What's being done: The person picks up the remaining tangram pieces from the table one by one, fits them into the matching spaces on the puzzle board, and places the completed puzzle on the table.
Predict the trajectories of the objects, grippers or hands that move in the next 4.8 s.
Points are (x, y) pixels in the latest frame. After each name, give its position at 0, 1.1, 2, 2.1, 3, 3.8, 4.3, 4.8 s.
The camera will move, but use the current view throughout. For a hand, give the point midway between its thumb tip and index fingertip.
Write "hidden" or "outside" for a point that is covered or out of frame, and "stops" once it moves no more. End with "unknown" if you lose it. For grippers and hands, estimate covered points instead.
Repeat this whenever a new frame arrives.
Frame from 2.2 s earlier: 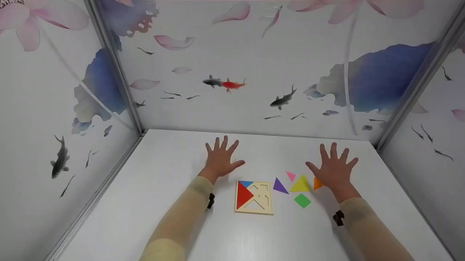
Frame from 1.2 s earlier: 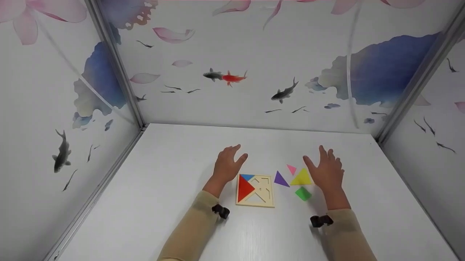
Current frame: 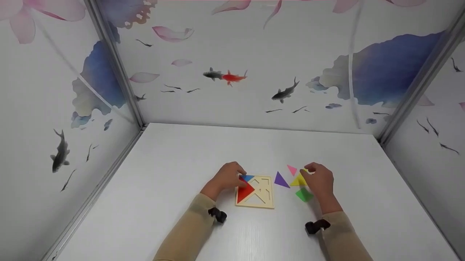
right hand: (306, 170) (305, 175) (304, 176) (304, 176) (304, 181) (306, 181) (309, 175) (311, 170)

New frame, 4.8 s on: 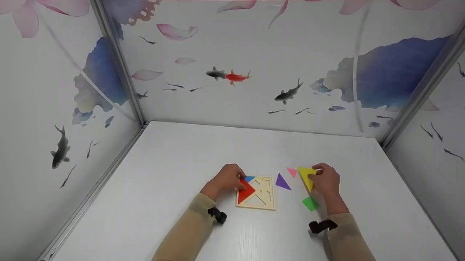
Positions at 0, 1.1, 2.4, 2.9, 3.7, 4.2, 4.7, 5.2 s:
yellow triangle tangram piece: (307, 176) (297, 175) (277, 180) (272, 183) (264, 186) (262, 189) (260, 191) (259, 193)
right hand: (313, 172) (303, 168) (283, 172) (278, 175) (271, 180) (268, 182) (266, 183) (264, 185)

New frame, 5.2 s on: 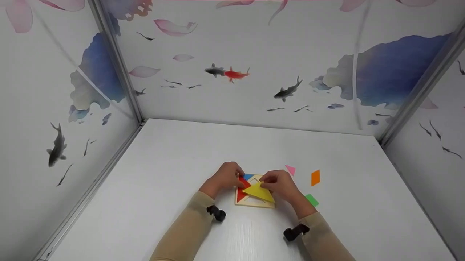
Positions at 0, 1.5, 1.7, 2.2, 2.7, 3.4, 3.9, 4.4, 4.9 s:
right hand: (263, 183) (260, 187) (259, 188) (258, 189) (257, 190) stops

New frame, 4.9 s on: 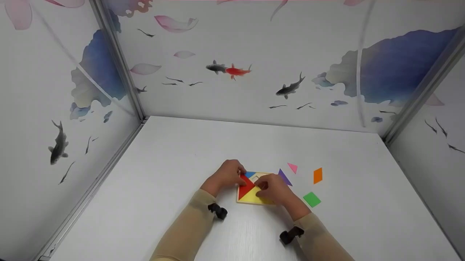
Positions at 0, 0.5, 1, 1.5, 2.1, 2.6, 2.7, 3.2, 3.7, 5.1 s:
left hand: (250, 179) (250, 179) (250, 179) (252, 180) (255, 187) stops
right hand: (258, 191) (258, 191) (258, 192) (259, 191) (260, 192) (261, 192) (261, 192) (263, 188) (274, 178) (312, 167)

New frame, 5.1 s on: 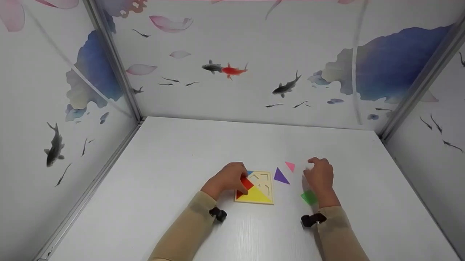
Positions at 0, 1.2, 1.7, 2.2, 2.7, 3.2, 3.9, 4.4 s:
right hand: (309, 165) (313, 171) (313, 173) (311, 174) (311, 174) (311, 174) (315, 174) (317, 173)

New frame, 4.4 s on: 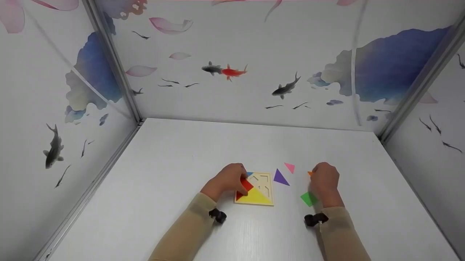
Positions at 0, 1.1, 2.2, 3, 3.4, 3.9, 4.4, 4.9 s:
orange parallelogram tangram piece: (310, 173) (306, 171) (296, 175) (290, 175) (287, 175) (283, 178) (277, 179) (273, 180)
right hand: (317, 175) (309, 168) (298, 172) (293, 172) (290, 172) (286, 174) (281, 176) (278, 177)

